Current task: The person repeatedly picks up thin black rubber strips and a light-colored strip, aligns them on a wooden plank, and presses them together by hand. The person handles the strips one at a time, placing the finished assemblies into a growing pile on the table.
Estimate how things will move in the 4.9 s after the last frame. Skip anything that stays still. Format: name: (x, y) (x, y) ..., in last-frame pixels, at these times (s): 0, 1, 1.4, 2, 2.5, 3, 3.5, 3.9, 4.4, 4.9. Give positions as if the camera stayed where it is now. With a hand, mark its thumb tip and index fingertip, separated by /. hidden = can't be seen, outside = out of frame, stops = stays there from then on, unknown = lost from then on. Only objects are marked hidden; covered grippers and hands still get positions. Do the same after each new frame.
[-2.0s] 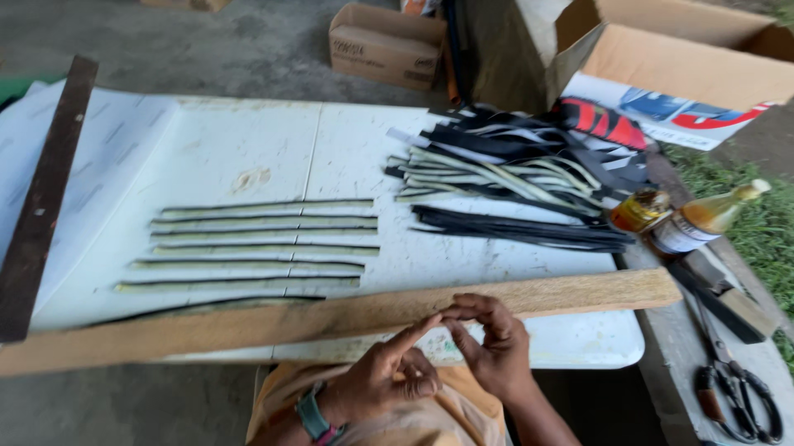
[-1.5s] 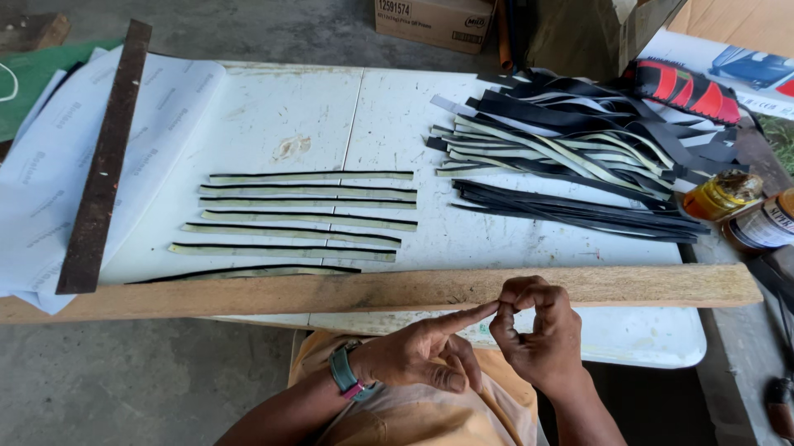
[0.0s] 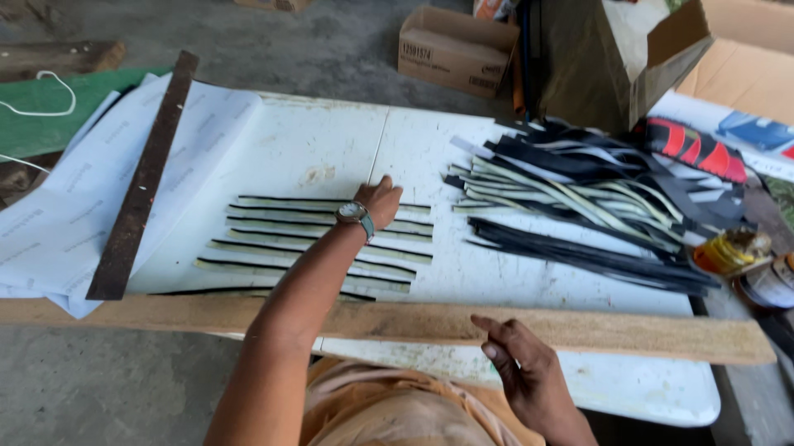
black and cream rubber strip: (333, 203) (452, 208) (423, 288) (454, 292) (469, 290) (470, 286) (476, 286) (467, 286) stops
left hand: (388, 203)/(395, 199) (413, 166)/(420, 161) (349, 280)/(345, 274) (439, 312)/(435, 288) (548, 320)/(556, 306) (538, 318)/(547, 321) (523, 315)/(531, 318) (516, 317)/(520, 317) (499, 317)/(508, 316) (482, 313)/(489, 314)
right hand: (489, 347)/(481, 322) (477, 241)/(466, 207) (537, 308)/(526, 305) (574, 304)/(570, 291) (574, 320)/(566, 306) (580, 328)/(580, 297) (572, 345)/(577, 299) (566, 350)/(558, 312) (559, 351)/(546, 310) (543, 352)/(529, 306)

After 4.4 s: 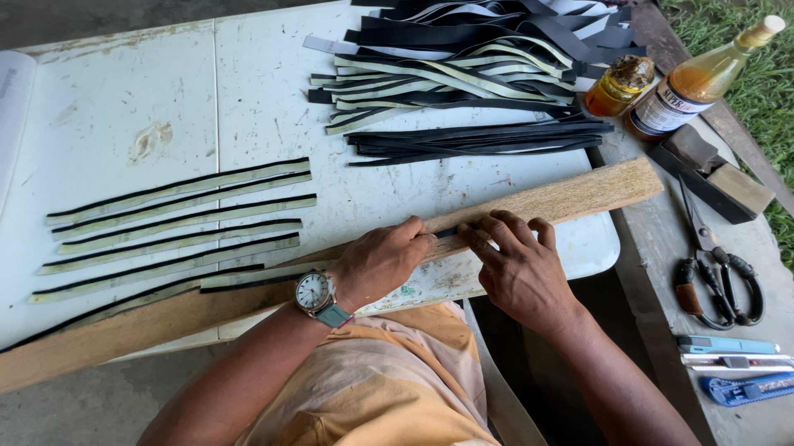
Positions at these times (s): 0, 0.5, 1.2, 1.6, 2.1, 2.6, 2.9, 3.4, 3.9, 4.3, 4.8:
black and cream rubber strip: (345, 261) (349, 257) (349, 257) (353, 256) (357, 261) (354, 266) (356, 266) (434, 244) (489, 221) stops
left hand: (417, 251)/(427, 246) (397, 253)/(406, 251) (367, 259)/(376, 256) (372, 263)/(375, 263) (340, 275)/(352, 267) (334, 283)/(345, 274) (340, 282)/(348, 265) (429, 247)/(437, 240) (470, 230)/(474, 231) (454, 235)/(461, 229) (433, 241)/(446, 232)
right hand: (487, 265)/(465, 227) (471, 271)/(445, 229) (444, 273)/(412, 236) (432, 278)/(400, 241) (412, 284)/(381, 247) (485, 269)/(448, 233) (487, 235)/(487, 225) (565, 213)/(551, 199) (533, 260)/(515, 217) (522, 255)/(494, 211) (505, 261)/(478, 219)

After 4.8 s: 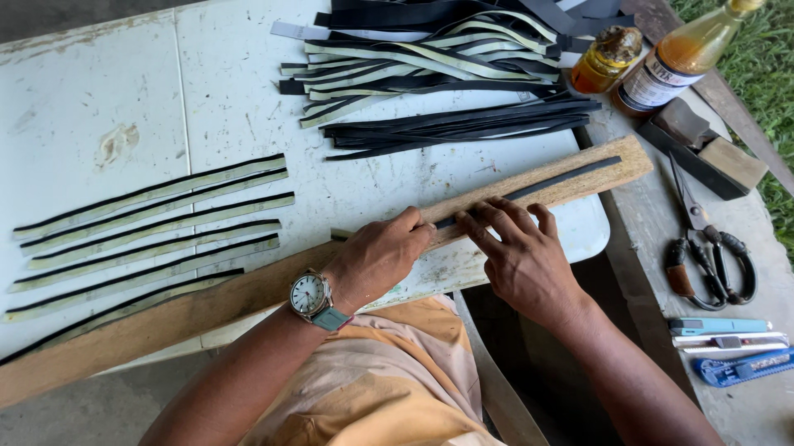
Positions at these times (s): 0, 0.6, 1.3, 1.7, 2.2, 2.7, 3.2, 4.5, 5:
left hand: (416, 238)/(430, 228) (401, 244)/(409, 243) (384, 250)/(386, 250) (374, 254)/(374, 256) (349, 261)/(358, 254) (353, 264)/(350, 269) (340, 268)/(346, 258) (316, 311)/(332, 252) (340, 280)/(339, 251)
right hand: (493, 255)/(464, 213) (470, 265)/(444, 220) (447, 266)/(418, 227) (436, 269)/(408, 227) (429, 272)/(393, 235) (406, 273)/(378, 237) (404, 273)/(362, 249) (519, 234)/(503, 184) (630, 164)/(624, 149)

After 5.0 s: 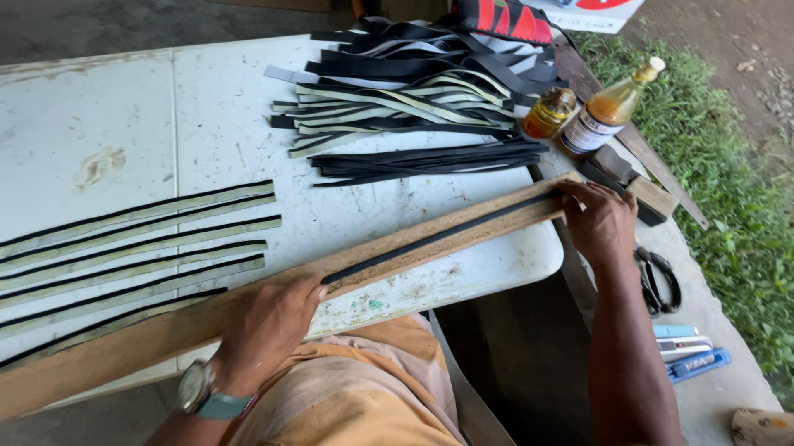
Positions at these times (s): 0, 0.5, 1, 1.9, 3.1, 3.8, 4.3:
black and cream rubber strip: (447, 232) (451, 209) (484, 197) (469, 176) stops
black and cream rubber strip: (136, 213) (136, 213) (136, 213) (136, 213) (155, 196) outside (307, 254)
left hand: (321, 294)/(320, 268) (335, 249)/(330, 235) (340, 224)/(335, 237) (321, 334)/(323, 317) (224, 165)/(228, 165) (221, 9)/outside (200, 257)/(194, 252)
right hand: (566, 197)/(560, 186) (577, 152)/(571, 138) (607, 117)/(601, 104) (300, 173)/(269, 170) (325, 154)/(303, 123) (225, 114)/outside (448, 248)/(436, 248)

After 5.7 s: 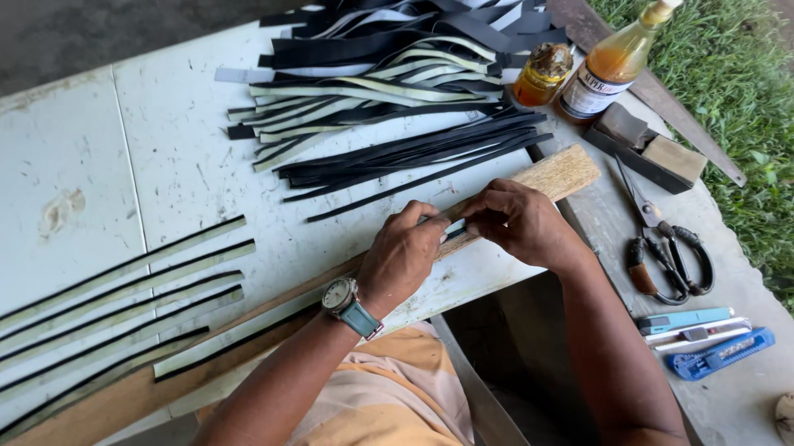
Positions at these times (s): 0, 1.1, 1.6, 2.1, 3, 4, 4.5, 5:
black and cream rubber strip: (310, 301) (308, 302) (302, 302) (303, 299) (312, 296) (323, 297) (320, 304) (417, 254)
left hand: (438, 238)/(447, 224) (432, 252)/(442, 244) (414, 257)/(422, 242) (406, 263)/(410, 256) (360, 289)/(371, 274) (335, 307)/(351, 292) (339, 304)/(346, 292) (445, 240)/(449, 242)
right hand: (474, 229)/(469, 217) (470, 239)/(465, 225) (480, 267)/(449, 223) (472, 269)/(431, 234) (433, 292)/(398, 246) (480, 252)/(451, 220) (456, 262)/(449, 235) (539, 202)/(530, 170)

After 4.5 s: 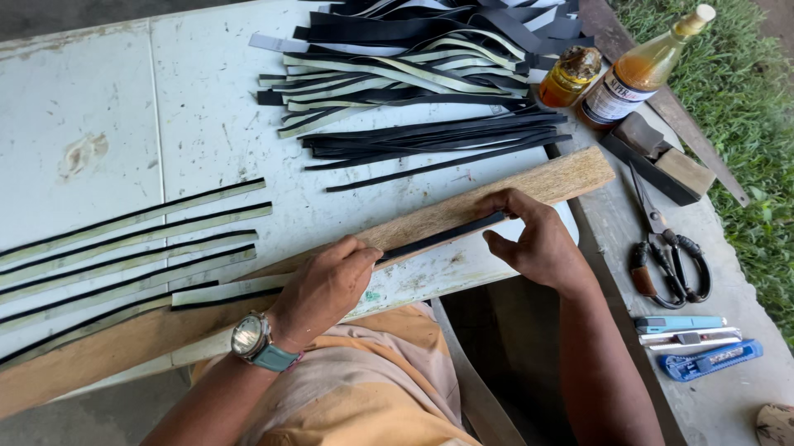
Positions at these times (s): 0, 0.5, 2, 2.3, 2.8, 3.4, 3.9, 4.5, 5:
black and cream rubber strip: (347, 266) (444, 230) (446, 230) (452, 224) (449, 223) (455, 225) (462, 221) stops
left hand: (371, 266)/(379, 254) (475, 218)/(477, 221) (428, 249)/(429, 238) (399, 258)/(413, 241) (401, 257)/(412, 238) (371, 263)/(382, 251) (365, 259)/(376, 255) (346, 264)/(352, 263) (332, 272)/(342, 263)
right hand: (486, 238)/(483, 211) (574, 188)/(571, 156) (484, 262)/(451, 219) (474, 266)/(445, 222) (498, 252)/(463, 208) (446, 277)/(413, 234) (426, 279)/(400, 239) (400, 277)/(376, 244) (396, 281)/(368, 249)

